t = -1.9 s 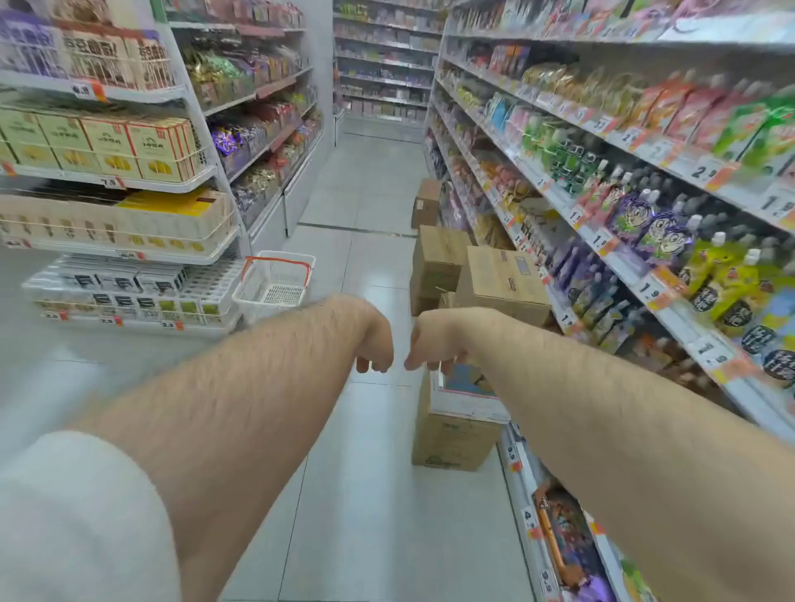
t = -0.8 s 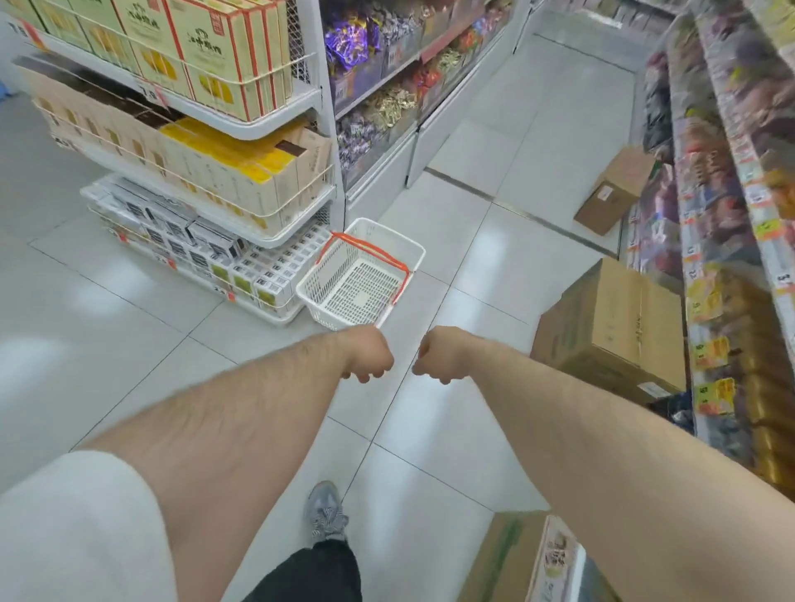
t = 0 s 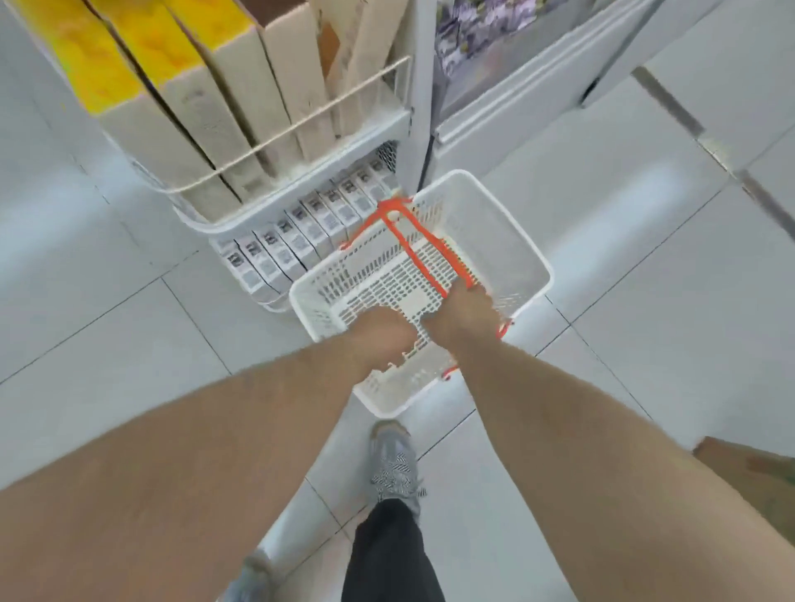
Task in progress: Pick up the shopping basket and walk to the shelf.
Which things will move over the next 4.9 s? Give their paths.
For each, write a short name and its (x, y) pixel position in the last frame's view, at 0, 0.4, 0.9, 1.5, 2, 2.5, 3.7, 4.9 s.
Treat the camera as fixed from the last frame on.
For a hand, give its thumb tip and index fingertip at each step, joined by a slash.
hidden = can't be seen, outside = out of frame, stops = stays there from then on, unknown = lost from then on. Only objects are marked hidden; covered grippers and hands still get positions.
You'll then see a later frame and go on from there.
white shopping basket with orange handles: (420, 292) (424, 288) (390, 340) outside outside hidden hidden outside
left hand: (406, 340)/(412, 344) (412, 313)/(416, 312) (342, 380)/(345, 363) outside unknown
right hand: (427, 316)/(458, 290) (431, 286)/(457, 266) (323, 336)/(333, 365) outside unknown

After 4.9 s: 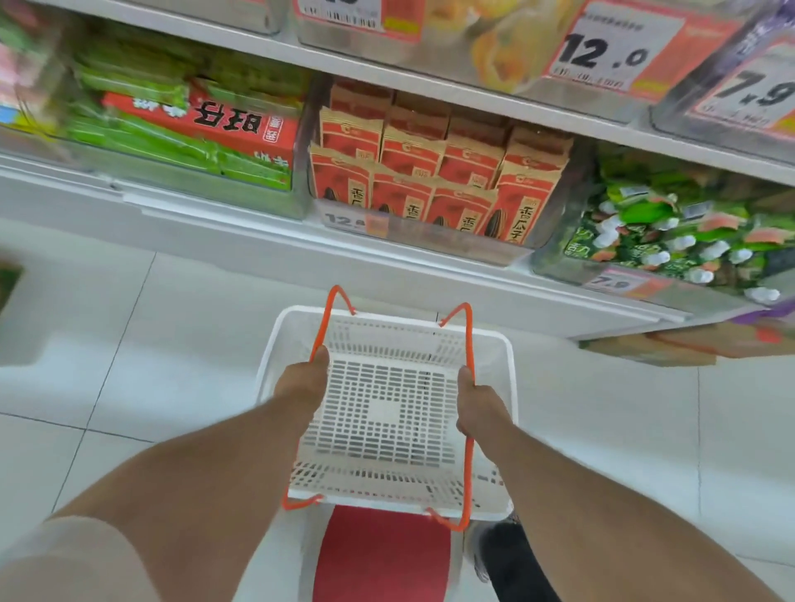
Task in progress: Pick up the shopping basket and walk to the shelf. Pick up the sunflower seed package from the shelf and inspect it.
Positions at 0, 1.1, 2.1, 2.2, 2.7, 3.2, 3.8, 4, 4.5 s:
white shopping basket with orange handles: (388, 410) (387, 366) stops
clear plastic bin of sunflower seed packets: (435, 176) (435, 176) (436, 177) (434, 175) (440, 175) (434, 213) (434, 232) (435, 232) (433, 243)
left hand: (322, 344)/(319, 382) (338, 262)/(336, 255) (363, 235)/(345, 221) (360, 225)/(345, 217) (348, 185)/(316, 186) (327, 236)/(298, 241) (327, 274)/(308, 269) (318, 249)/(296, 236) (314, 127)/(316, 118)
right hand: (461, 368)/(463, 410) (405, 282)/(408, 286) (425, 219)/(443, 215) (423, 218)/(437, 216) (423, 216)/(443, 221) (415, 271)/(437, 271) (413, 297)/(434, 293) (411, 297)/(428, 276) (374, 178)/(407, 192)

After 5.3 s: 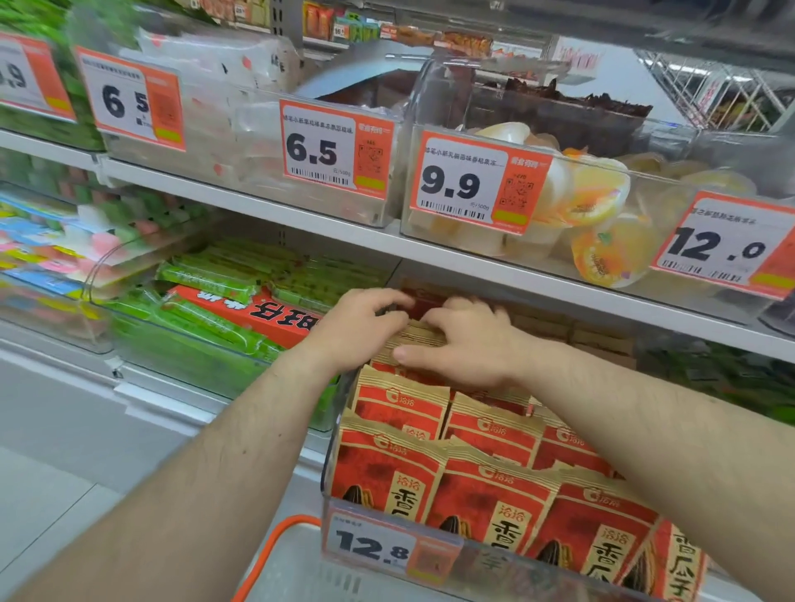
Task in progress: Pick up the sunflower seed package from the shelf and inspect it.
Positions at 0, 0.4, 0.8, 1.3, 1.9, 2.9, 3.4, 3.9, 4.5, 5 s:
red and tan sunflower seed packet: hidden (417, 306) (418, 311) (501, 221) (518, 489) (497, 561) (491, 555) (486, 544) (512, 521) outside
left hand: (403, 316)/(420, 305) (413, 305)/(400, 343) (398, 300)/(400, 309) (462, 176)/(472, 178) (499, 355)/(520, 360) (477, 446)/(481, 434) (468, 438)/(471, 431) (455, 429)/(464, 423) (524, 463)/(505, 413) outside/(548, 468)
right hand: (389, 346)/(412, 325) (408, 298)/(439, 339) (424, 328)/(440, 317) (587, 156)/(628, 126) (584, 358)/(575, 405) (538, 523)/(532, 574) (553, 591)/(517, 570) outside/(504, 559) outside/(537, 494) (606, 533)/(574, 560)

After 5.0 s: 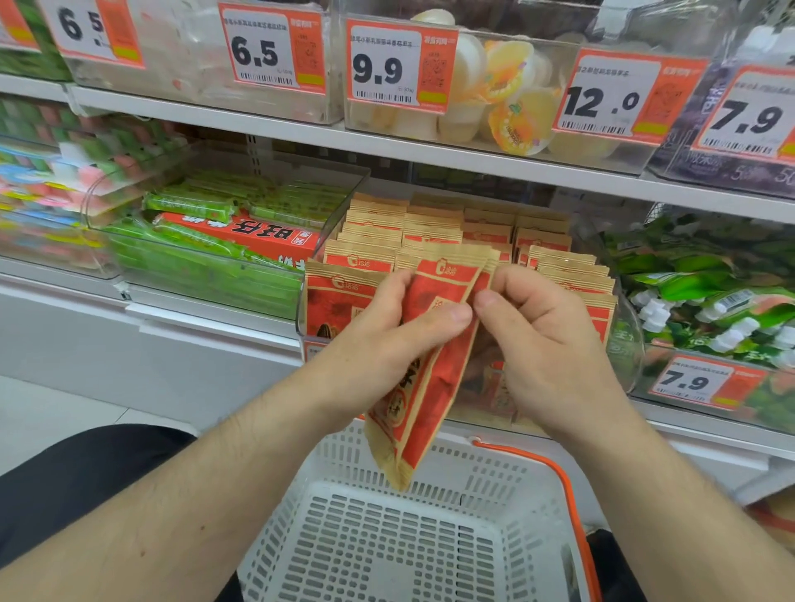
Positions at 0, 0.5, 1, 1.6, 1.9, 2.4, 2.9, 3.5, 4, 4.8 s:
red and tan sunflower seed packet: (426, 362) (425, 373) (411, 348) (401, 329) (394, 323) (432, 315) (440, 359) (421, 347) (407, 334) (394, 315)
left hand: (464, 315)/(453, 278) (460, 296)/(463, 356) (427, 278)/(454, 319) (405, 252)/(434, 293) (380, 245)/(421, 279) (402, 260)/(438, 254) (419, 286)/(449, 289) (398, 272)/(429, 273) (377, 261)/(410, 266) (400, 252)/(392, 245)
right hand: (475, 292)/(462, 323) (449, 307)/(449, 337) (416, 370)/(412, 323) (410, 421)/(384, 274) (396, 428)/(386, 275) (381, 395)/(458, 240) (484, 288)/(471, 316) (454, 327)/(448, 352) (434, 352)/(437, 372) (401, 381)/(414, 358)

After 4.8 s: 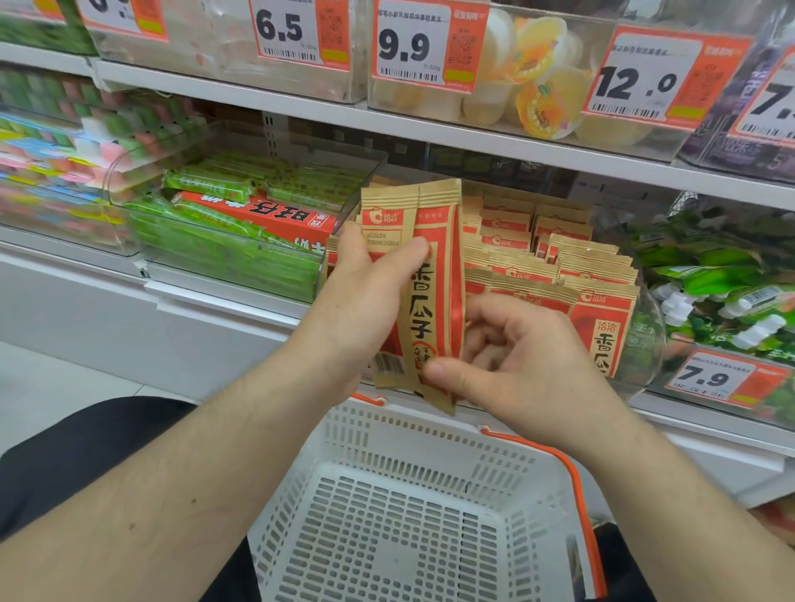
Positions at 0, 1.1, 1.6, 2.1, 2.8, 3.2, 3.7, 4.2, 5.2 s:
red and tan sunflower seed packet: (415, 295) (444, 356) (444, 351) (429, 325) (441, 337) (442, 337) (456, 360) (451, 352) (398, 279)
left hand: (424, 232)/(415, 226) (487, 312)/(472, 294) (454, 280)/(478, 321) (432, 255)/(462, 310) (464, 292)/(467, 288) (459, 355)/(465, 275) (451, 411)/(480, 311) (477, 387)/(471, 279) (375, 224)/(411, 215)
right hand: (420, 362)/(434, 339) (475, 285)/(474, 328) (449, 317)/(466, 346) (430, 387)/(447, 351) (433, 390)/(451, 353) (437, 401)/(461, 379) (473, 337)/(480, 351) (466, 281)/(474, 327) (457, 325)/(463, 282)

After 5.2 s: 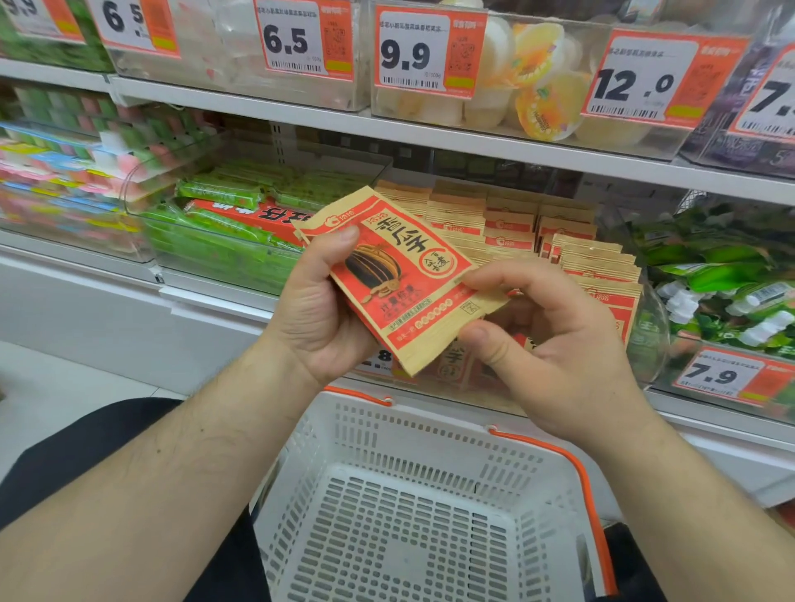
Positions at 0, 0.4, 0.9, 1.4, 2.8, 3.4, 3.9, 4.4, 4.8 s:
red and tan sunflower seed packet: (400, 279) (393, 266) (409, 171) (432, 116) (397, 206) (401, 200) (385, 185) hidden hidden
red and tan sunflower seed packet: hidden hidden hidden hidden hidden hidden (395, 219) (375, 165) (285, 149)
left hand: (378, 227)/(414, 218) (390, 278)/(412, 229) (413, 119)/(443, 154) (370, 193)/(386, 190) (379, 218)/(388, 224) (382, 221)/(386, 219) (384, 226)/(383, 214) (345, 132)/(348, 116) (237, 56)/(262, 73)
right hand: (457, 323)/(463, 282) (466, 325)/(478, 235) (441, 153)/(446, 158) (455, 137)/(442, 134) (408, 189)/(418, 211) (404, 170)/(405, 181) (404, 218)/(409, 231) (383, 117)/(396, 141) (365, 145)/(380, 141)

